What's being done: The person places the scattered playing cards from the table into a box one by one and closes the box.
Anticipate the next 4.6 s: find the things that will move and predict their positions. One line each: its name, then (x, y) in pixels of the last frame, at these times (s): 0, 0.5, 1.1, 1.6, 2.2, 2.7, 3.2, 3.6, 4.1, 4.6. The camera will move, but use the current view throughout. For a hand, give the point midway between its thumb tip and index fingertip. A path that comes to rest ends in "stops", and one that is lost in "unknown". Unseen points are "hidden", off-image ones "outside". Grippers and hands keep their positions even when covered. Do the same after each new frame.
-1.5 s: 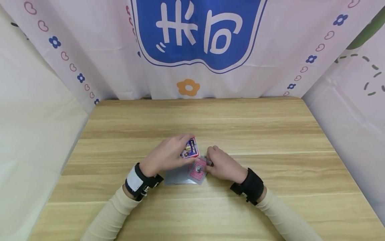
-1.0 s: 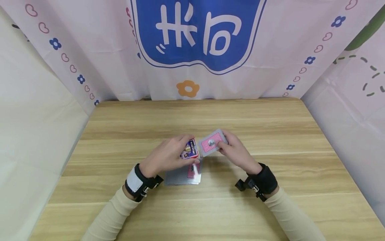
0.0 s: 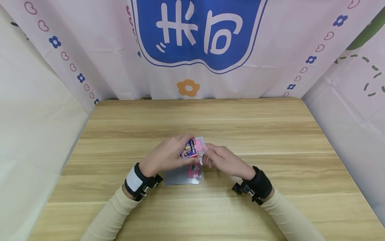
purple and red card box: (188, 149) (189, 150) (187, 149) (188, 149) (187, 149) (188, 150) (187, 149) (188, 149) (186, 149) (177, 147)
pink-backed playing card: (194, 171) (194, 171) (194, 171) (197, 171) (211, 143) (206, 142) hidden hidden hidden hidden
pink-backed playing card: hidden hidden hidden hidden (192, 171) (192, 171) (192, 171) (192, 171) (195, 170) (205, 140)
left hand: (191, 149) (191, 149) (191, 148) (191, 148) (190, 148) (191, 150) (191, 148) (191, 148) (189, 148) (181, 147)
right hand: (196, 152) (189, 152) (195, 161) (201, 168) (213, 135) (208, 138) (196, 152) (191, 166) (196, 165) (203, 133)

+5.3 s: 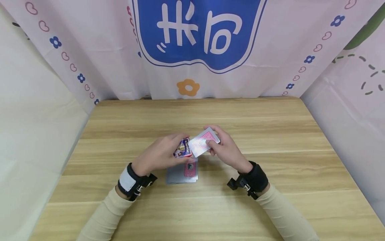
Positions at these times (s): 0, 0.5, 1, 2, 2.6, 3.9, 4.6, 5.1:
purple and red card box: (182, 149) (182, 148) (171, 142) (157, 147) stops
pink-backed playing card: (190, 168) (190, 168) (190, 168) (191, 144) (179, 138) hidden hidden hidden
left hand: (186, 149) (187, 149) (174, 141) (161, 145) stops
right hand: (200, 134) (195, 137) (184, 146) (187, 139) (175, 129) (184, 164) (184, 165) (187, 161)

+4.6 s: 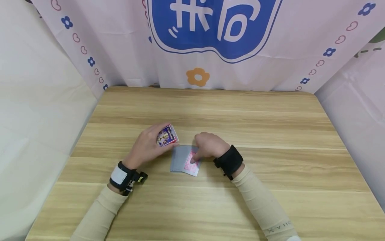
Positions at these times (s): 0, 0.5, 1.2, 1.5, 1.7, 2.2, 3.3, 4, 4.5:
pink-backed playing card: (192, 162) (197, 158) (198, 155) (193, 141) (191, 136) (188, 130) (175, 131) hidden hidden
right hand: (191, 156) (193, 151) (194, 150) (188, 134) (186, 128) (184, 123) (173, 133) (188, 146) (188, 152)

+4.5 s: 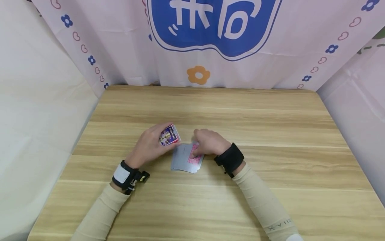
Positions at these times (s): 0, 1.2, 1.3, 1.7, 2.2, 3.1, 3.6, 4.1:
pink-backed playing card: (196, 156) (188, 129) (187, 128) (178, 131) hidden hidden hidden hidden
pink-backed playing card: hidden (194, 152) (194, 152) (194, 152) (194, 152) (195, 149) (192, 130) (189, 128)
right hand: (189, 151) (182, 124) (181, 125) (176, 127) (173, 134) (192, 146) (187, 124) (184, 121)

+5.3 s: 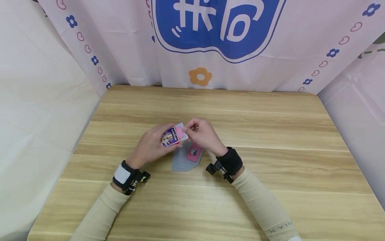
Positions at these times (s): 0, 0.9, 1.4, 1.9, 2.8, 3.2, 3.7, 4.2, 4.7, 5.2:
pink-backed playing card: (194, 153) (194, 153) (195, 151) (195, 144) (190, 130) (182, 132) hidden hidden hidden hidden
pink-backed playing card: hidden hidden hidden hidden (195, 152) (195, 152) (195, 152) (195, 152) (194, 150) (196, 143)
right hand: (179, 131) (191, 150) (191, 150) (190, 143) (184, 128) (179, 130) (176, 134) (187, 138) (191, 149) (188, 141)

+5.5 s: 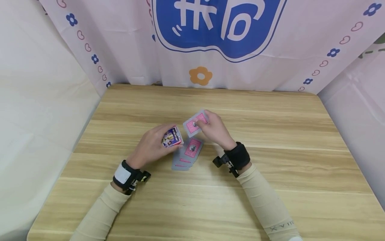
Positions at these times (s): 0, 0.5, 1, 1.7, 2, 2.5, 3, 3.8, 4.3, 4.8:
pink-backed playing card: (196, 124) (191, 129) (186, 129) hidden hidden hidden hidden hidden hidden hidden
pink-backed playing card: (193, 148) (193, 148) (193, 148) (193, 148) (193, 148) (194, 148) (195, 148) (191, 129) (188, 127) (179, 131)
right hand: (189, 120) (185, 125) (178, 127) (176, 133) (174, 134) (190, 144) (193, 146) (188, 120) (185, 120) (177, 131)

